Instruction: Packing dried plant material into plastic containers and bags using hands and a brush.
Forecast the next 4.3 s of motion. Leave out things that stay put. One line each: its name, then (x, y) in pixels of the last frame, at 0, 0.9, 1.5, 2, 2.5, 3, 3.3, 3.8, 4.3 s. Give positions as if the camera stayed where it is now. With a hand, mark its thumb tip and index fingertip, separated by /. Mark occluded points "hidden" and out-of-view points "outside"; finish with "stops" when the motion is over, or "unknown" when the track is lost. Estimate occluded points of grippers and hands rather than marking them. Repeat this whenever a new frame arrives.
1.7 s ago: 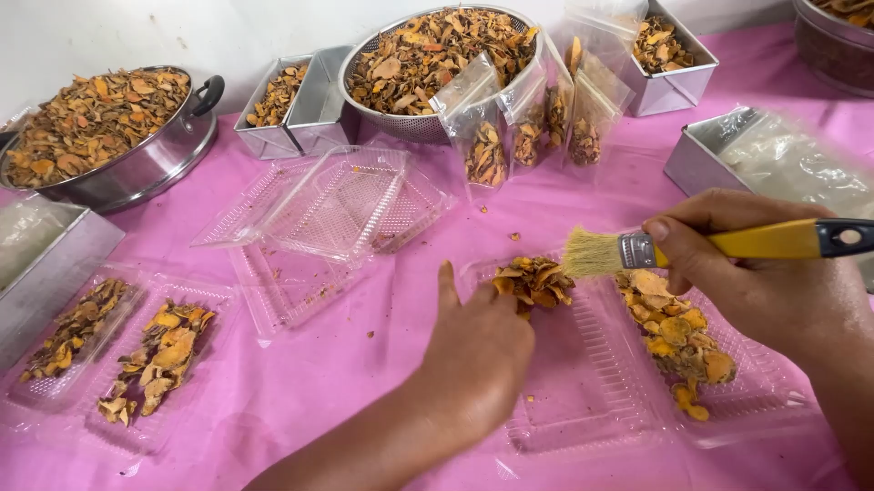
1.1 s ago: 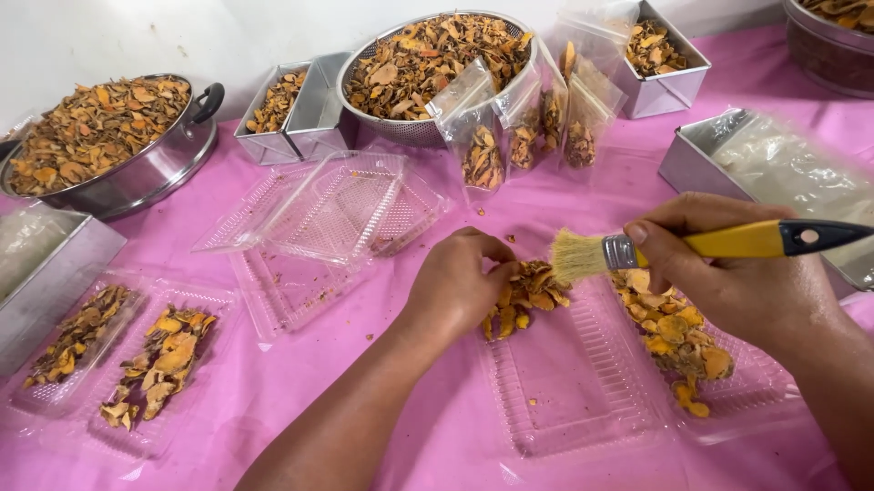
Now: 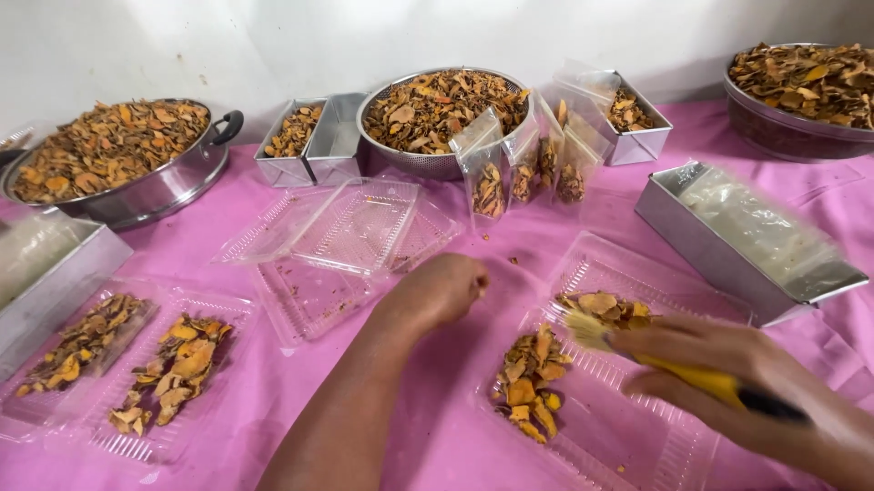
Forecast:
yellow-handled brush: (676, 364) (657, 305) (609, 238) (641, 250) (582, 266) stops
clear plastic clamshell container: (608, 366) (556, 344) (550, 333) (540, 329) (540, 332) stops
small clear zip bag: hidden hidden hidden hidden (719, 199) (653, 209) (508, 226) (519, 220) (518, 244)
bunch of dried orange slices: (530, 382) (570, 422) (616, 389) (611, 382) (607, 381) (607, 381) (607, 381) (607, 381) (598, 376)
left hand: (478, 291)/(485, 304) (501, 265)/(506, 211) (450, 291)/(464, 261) (448, 291)/(454, 263) (447, 294)/(450, 246) (558, 256)/(520, 184) (567, 275)/(429, 152) (563, 265)/(493, 163) (526, 278)/(516, 186)
right hand: (635, 390)/(599, 340) (659, 357)/(623, 302) (593, 257)/(579, 240) (610, 261)/(607, 240) (720, 211)/(755, 178) (715, 215)/(712, 205) (565, 268)/(561, 262) (597, 226)/(584, 204) (608, 378)/(577, 348)

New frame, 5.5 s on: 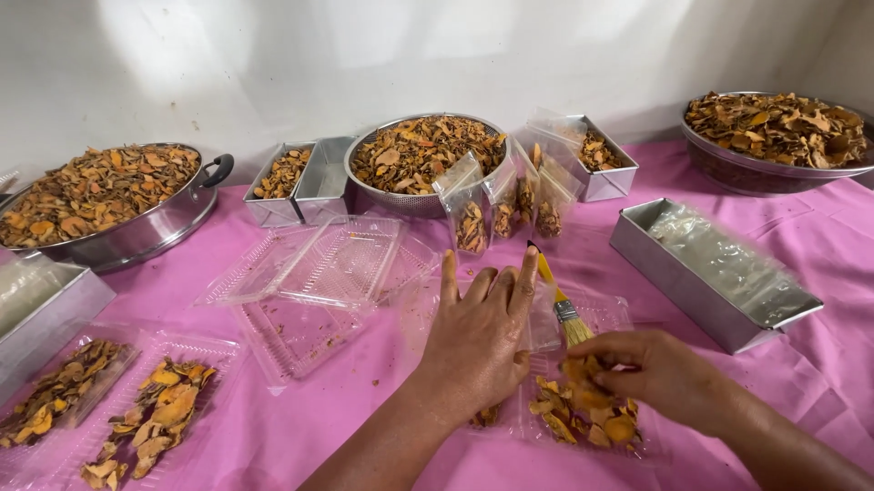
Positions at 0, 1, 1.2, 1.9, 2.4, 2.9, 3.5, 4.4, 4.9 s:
small clear zip bag: (430, 316) (440, 317) (437, 318) (506, 269) (484, 251) (499, 273) (522, 285) (482, 236) (521, 300)
bunch of dried orange slices: (587, 385) (555, 302) (549, 305) (554, 282) (489, 283) (499, 296) (511, 312) (485, 264) hidden
left hand: (527, 362)/(534, 251) (537, 348)/(516, 232) (535, 348)/(515, 228) (529, 314)/(467, 197) (518, 275)/(409, 182) (523, 302)/(477, 203) (552, 328)/(481, 203) (519, 276)/(388, 188) (533, 336)/(534, 231)
right hand: (590, 382)/(564, 355) (546, 293)/(532, 293) (552, 312)/(517, 302) (539, 281)/(520, 240) (551, 333)/(551, 338) (554, 358)/(556, 363) (556, 324)/(548, 279) (576, 431)/(535, 392) (587, 396)/(569, 380)

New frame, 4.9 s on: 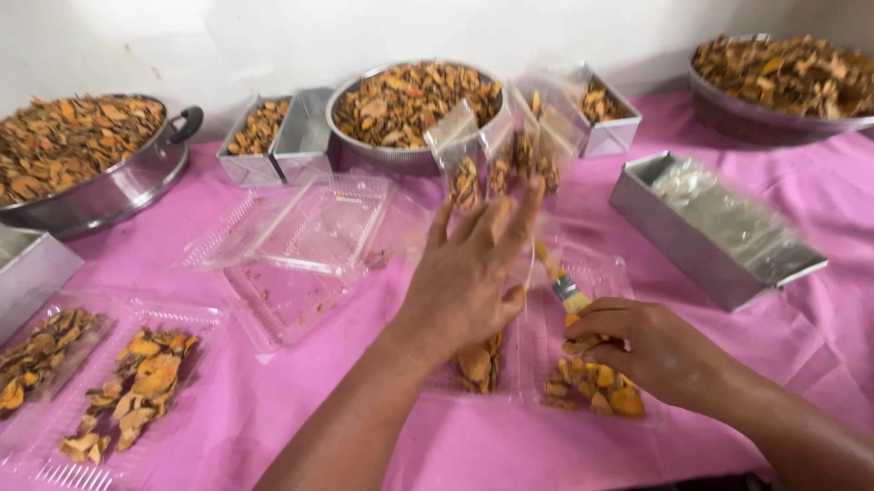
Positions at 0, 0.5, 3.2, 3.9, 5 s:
small clear zip bag: (519, 259) (537, 264) (522, 224) (517, 231) (518, 259)
left hand: (529, 296)/(536, 184) (554, 302)/(521, 172) (538, 262)/(450, 141) (524, 266)/(447, 155) (524, 297)/(528, 189)
right hand: (582, 355)/(564, 340) (572, 260)/(562, 235) unknown

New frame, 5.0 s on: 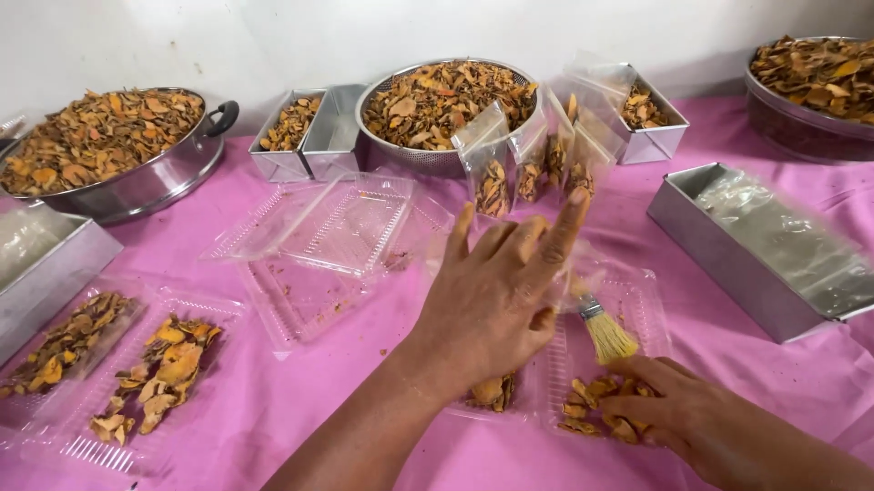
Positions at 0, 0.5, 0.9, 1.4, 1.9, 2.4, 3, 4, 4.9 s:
small clear zip bag: (553, 273) (537, 289) (541, 276) (548, 273) (532, 229) (535, 247) (537, 257) (554, 259) (553, 238)
bunch of dried orange slices: hidden hidden hidden (551, 273) (528, 236) (528, 250) (536, 261) (555, 261) (552, 234)
left hand: (557, 312)/(571, 200) (549, 325)/(548, 189) (562, 322)/(519, 182) (559, 316)/(516, 172) (554, 274)/(456, 138) (542, 289)/(501, 168) (532, 298)/(532, 189) (572, 302)/(493, 150) (578, 276)/(465, 155)
right hand: (639, 425)/(587, 408) (638, 327)/(619, 292) (587, 275)/(586, 248) (571, 252)/(565, 250) (604, 369)/(590, 354) (578, 413)/(564, 410) (596, 418)/(561, 417) (590, 230)/(580, 213) (581, 347)/(589, 213)

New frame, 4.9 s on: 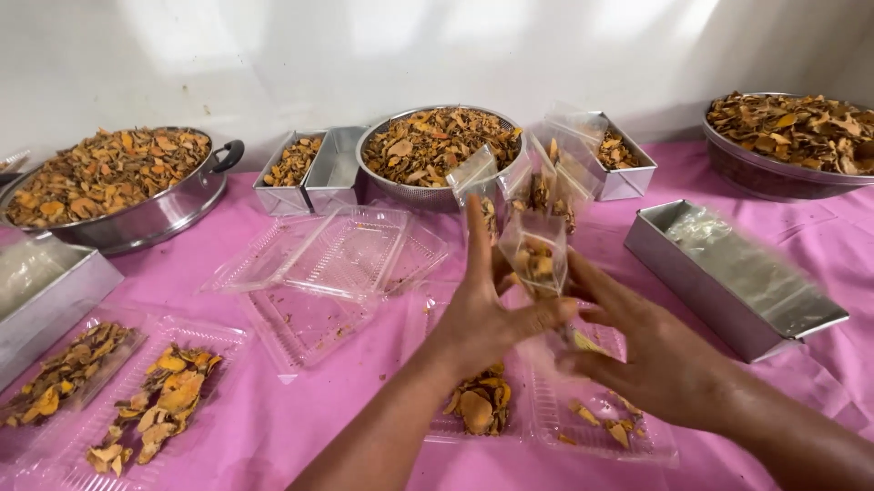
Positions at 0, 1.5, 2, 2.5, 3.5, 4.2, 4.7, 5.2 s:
small clear zip bag: (538, 266) (532, 279) (527, 273) (524, 271) (526, 277) (529, 281) (528, 276) (539, 305)
bunch of dried orange slices: (537, 262) (518, 289) (514, 285) (509, 284) (512, 288) (517, 291) (515, 286) (542, 308)
left hand: (560, 296)/(458, 194) (506, 254)/(514, 229) (497, 251)/(498, 224) (493, 250)/(493, 220) (490, 245)/(488, 221) (499, 247)/(502, 228) (491, 246)/(491, 224) (484, 254)/(488, 231)
right hand: (568, 365)/(569, 244) (637, 442)/(606, 400) (602, 422)/(563, 418) (586, 437)/(574, 449) (628, 289)/(617, 270) (554, 227)/(534, 219) (582, 232)/(564, 231) (596, 325)/(573, 319)

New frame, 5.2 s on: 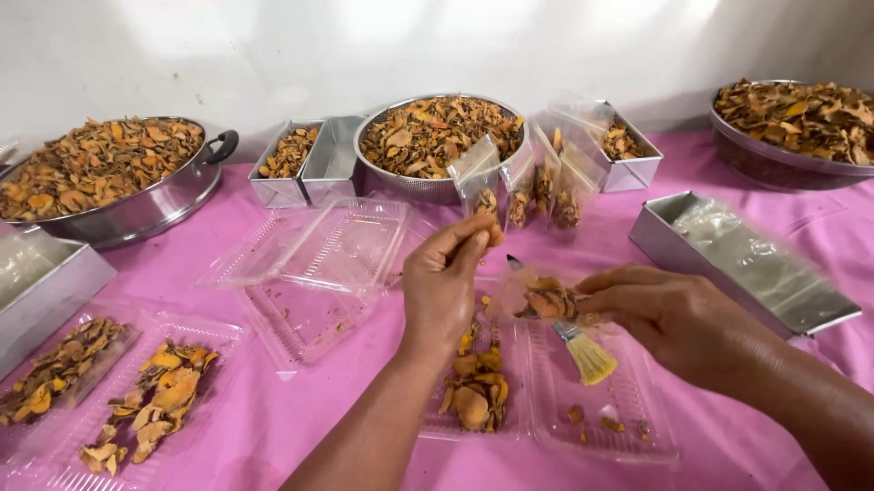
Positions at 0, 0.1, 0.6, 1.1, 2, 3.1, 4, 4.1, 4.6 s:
small clear zip bag: (544, 297) (556, 292) (572, 293) (536, 255) (498, 234) (539, 270) (526, 261) (525, 261) (541, 273)
bunch of dried orange slices: (546, 300) (554, 294) (565, 295) (539, 259) (486, 259) (525, 293) (518, 285) (517, 284) (534, 293)
left hand: (487, 246)/(492, 222) (498, 255)/(502, 234) (535, 312)/(520, 250) (573, 335)/(481, 196) (524, 276)/(448, 180) (564, 318)/(511, 213) (558, 300)/(489, 200) (558, 299)/(489, 201) (582, 309)/(511, 203)
right hand: (602, 318)/(578, 312) (611, 308)/(586, 297) (634, 307)/(638, 275) (579, 244)/(549, 220) (602, 430)/(591, 442) (599, 250)/(590, 231) (657, 429)/(659, 452) (656, 433)/(661, 451) (634, 278)/(629, 262)

